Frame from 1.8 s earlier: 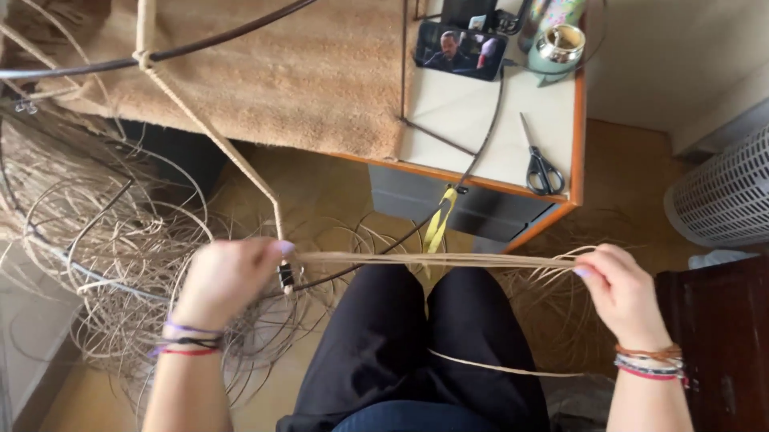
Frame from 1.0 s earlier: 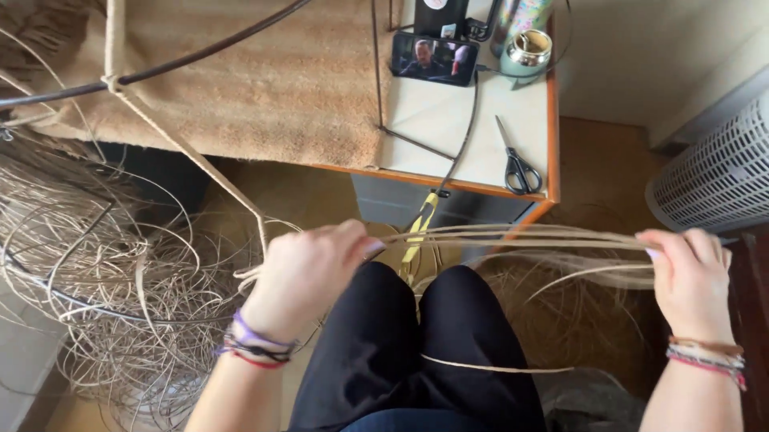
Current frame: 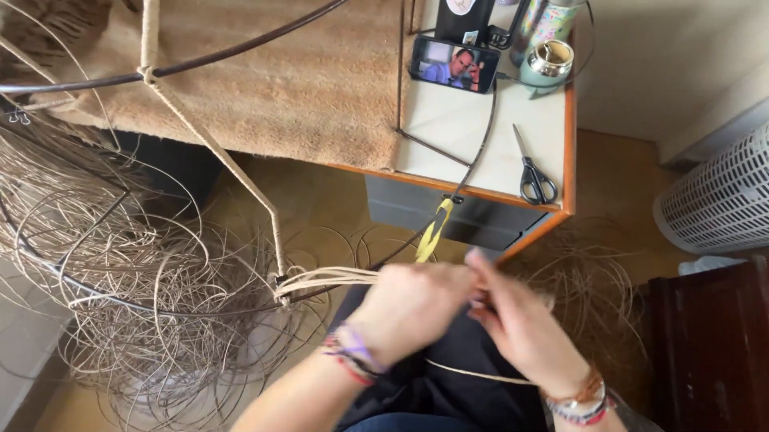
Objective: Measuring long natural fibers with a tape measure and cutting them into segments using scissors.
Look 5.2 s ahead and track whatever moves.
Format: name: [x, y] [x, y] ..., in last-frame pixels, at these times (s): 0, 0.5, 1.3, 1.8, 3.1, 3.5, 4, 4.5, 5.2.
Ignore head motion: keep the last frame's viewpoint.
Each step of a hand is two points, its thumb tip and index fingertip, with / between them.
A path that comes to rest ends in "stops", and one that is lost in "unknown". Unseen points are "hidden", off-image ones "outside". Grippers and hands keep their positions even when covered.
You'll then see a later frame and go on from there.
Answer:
bundle of long tan fibers: [463, 286] [481, 301] [345, 257] [356, 247] [427, 237] [468, 286] [469, 287] [389, 277] [462, 287]
left hand: [466, 291]/[464, 287] [484, 307]/[461, 298] [357, 254]/[327, 258] [288, 249]/[278, 262] [309, 237]/[293, 245] [464, 281]/[440, 277] [455, 285]/[434, 288] [317, 291]/[299, 301] [448, 291]/[441, 276]
right hand: [472, 316]/[475, 252] [479, 319]/[477, 274] [381, 305]/[385, 243] [434, 251]/[429, 238] [556, 266]/[548, 254] [497, 306]/[472, 278] [522, 311]/[514, 256] [476, 284]/[471, 274] [478, 303]/[468, 273]

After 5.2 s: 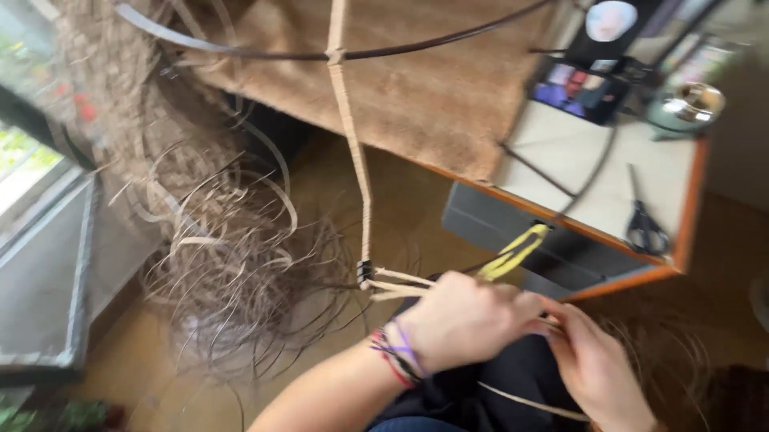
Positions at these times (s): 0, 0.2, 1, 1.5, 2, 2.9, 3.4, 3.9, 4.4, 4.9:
bundle of long tan fibers: [543, 319] [591, 345] [758, 311] [694, 347] stops
single long tan fiber strand: [535, 403] [535, 403] [535, 403] [558, 414] [580, 341] [583, 390] [552, 353] [581, 371] [572, 344] [560, 363]
yellow tape measure: [513, 254] [513, 254] [513, 254] [513, 254] [513, 254] [530, 283] [537, 298] [555, 335] [545, 299] [536, 305]
left hand: [541, 322]/[532, 304] [564, 329]/[546, 315] [645, 326]/[681, 287] [564, 428]/[553, 401] [530, 320]/[527, 318] [526, 281]/[523, 246] [563, 340]/[562, 304] [546, 310]/[550, 286] [593, 344]/[602, 325] [605, 350]/[637, 329]
right hand: [550, 339]/[545, 305] [616, 378]/[610, 352] outside [666, 410]/[655, 383] outside/[682, 431] [610, 396]/[593, 397] [582, 369]/[562, 372] [608, 389]/[592, 392] [602, 364]/[585, 346] [586, 386]/[576, 388]

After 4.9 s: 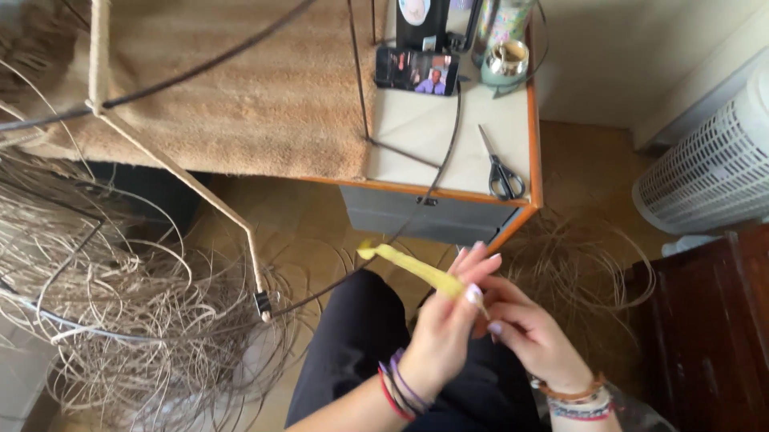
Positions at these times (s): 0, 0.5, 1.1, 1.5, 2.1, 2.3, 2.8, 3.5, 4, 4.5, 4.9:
single long tan fiber strand: [488, 317] [481, 328] [475, 332] [476, 327] [439, 304] [482, 317] [461, 317] [418, 284] [481, 325] [485, 292] [480, 305]
yellow tape measure: [427, 272] [426, 284] [454, 298] [460, 278] [444, 297] [446, 276] [458, 307] [424, 283] [435, 304] [487, 293] [475, 318]
left hand: [475, 292]/[497, 266] [471, 302]/[490, 266] [459, 300]/[483, 295] [471, 306]/[494, 291] [378, 261]/[408, 252] [443, 292]/[447, 294] [445, 305]/[457, 294] [295, 229]/[300, 220] [400, 279]/[381, 235] [419, 256]/[420, 254] [443, 273]/[457, 241]
right hand: [489, 329]/[481, 334] [485, 338]/[478, 356] [485, 342]/[479, 359] [480, 332]/[463, 333] [499, 346]/[498, 365] [486, 329]/[472, 348] [469, 327]/[458, 339] [538, 345]/[521, 347] [531, 342]/[516, 345] [544, 325]/[527, 321] [522, 333]/[509, 336]

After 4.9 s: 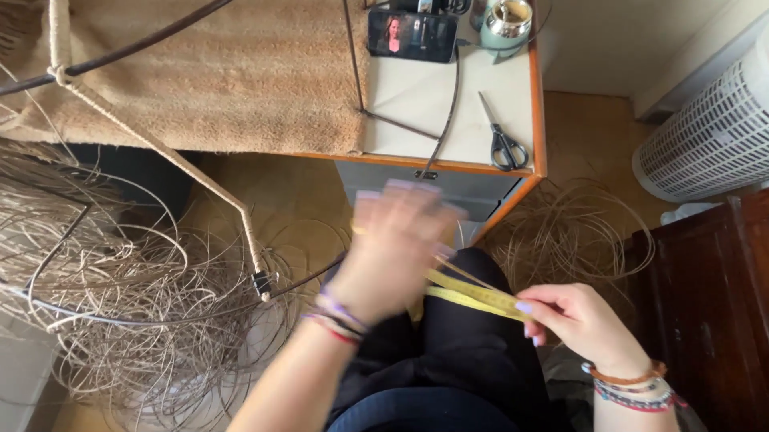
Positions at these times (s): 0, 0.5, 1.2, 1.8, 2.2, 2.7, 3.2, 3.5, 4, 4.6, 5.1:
single long tan fiber strand: [481, 282] [486, 267] [516, 296] [504, 280] [508, 282] [502, 279] [484, 262] [475, 268] [492, 313] [479, 313] [464, 332]
yellow tape measure: [475, 294] [487, 273] [512, 306] [509, 291] [508, 293] [506, 292] [398, 250] [393, 239] [382, 248] stops
left hand: [443, 251]/[457, 217] [411, 231]/[409, 231] [496, 289]/[493, 284] [422, 249]/[421, 251] [412, 246]/[409, 248] [405, 244]/[405, 245] [400, 238]/[395, 230] [403, 241]/[405, 222] [490, 318]/[486, 312] [489, 336]/[487, 324] [451, 312]/[455, 306]
right hand: [524, 308]/[511, 312] [554, 307]/[536, 310] [552, 317]/[533, 317] [579, 322]/[561, 319] [583, 326]/[563, 324] [577, 324]/[554, 316] [547, 311]/[528, 303] [526, 309]/[508, 306] [505, 321]/[493, 315] [491, 319]/[469, 321] [480, 340]/[462, 337]

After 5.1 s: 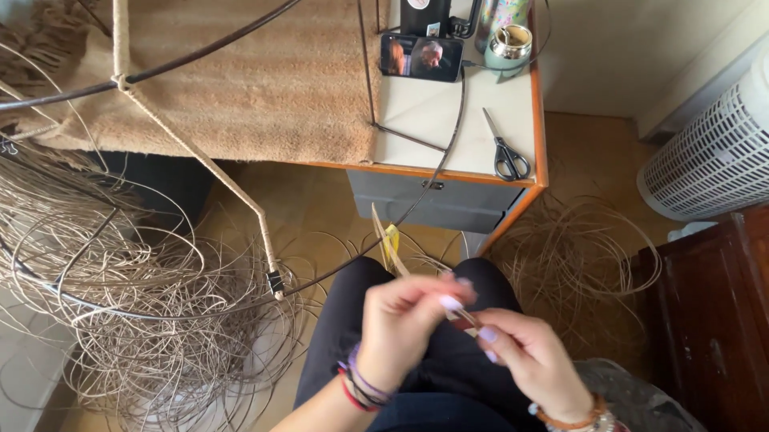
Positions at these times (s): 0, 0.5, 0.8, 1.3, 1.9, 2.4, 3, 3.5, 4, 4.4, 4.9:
single long tan fiber strand: [469, 322] [502, 316] [500, 346] [417, 286] [424, 310] [453, 318] [451, 293] [427, 287] [458, 323] [461, 301] [461, 325]
left hand: [455, 298]/[459, 293] [329, 257]/[281, 211] [496, 338]/[498, 281] [294, 308]/[284, 296] [355, 333]/[347, 331] [445, 335]/[438, 334] [464, 311]/[481, 312] [368, 245]/[388, 250] [410, 315]/[400, 287] [372, 330]/[379, 309] [462, 334]/[455, 305]
right hand: [484, 333]/[468, 331] [592, 331]/[578, 324] [512, 338]/[500, 326] [528, 314]/[521, 305] [509, 307]/[503, 307] [475, 316]/[468, 312] [456, 287]/[439, 280] [477, 321]/[461, 329] [514, 337]/[518, 342] [558, 314]/[550, 314] [473, 333]/[472, 328]

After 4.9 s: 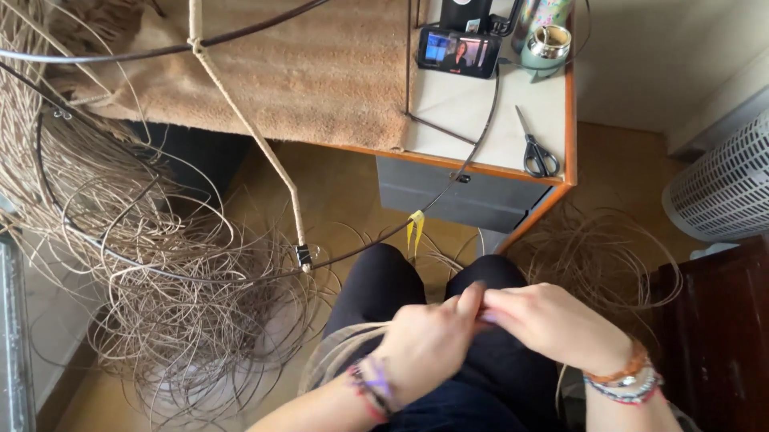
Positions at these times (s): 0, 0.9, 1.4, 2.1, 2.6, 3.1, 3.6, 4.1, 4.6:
single long tan fiber strand: [478, 314] [469, 289] [471, 273] [447, 275] [476, 317] [451, 272] [467, 306] [461, 316] [464, 294]
left hand: [480, 321]/[474, 293] [416, 303]/[403, 305] [465, 287]/[478, 305] [349, 209]/[366, 220] [439, 302]/[420, 239] [334, 285]/[335, 272] [422, 318]/[430, 314] [455, 333]/[456, 257] [449, 309]/[446, 289]
right hand: [489, 323]/[488, 319] [527, 294]/[528, 298] [493, 273]/[488, 267] [488, 309]/[475, 314] [519, 327]/[537, 337] [568, 298]/[569, 310] [509, 314]/[518, 320] [474, 320]/[483, 329] [492, 298]/[506, 301]

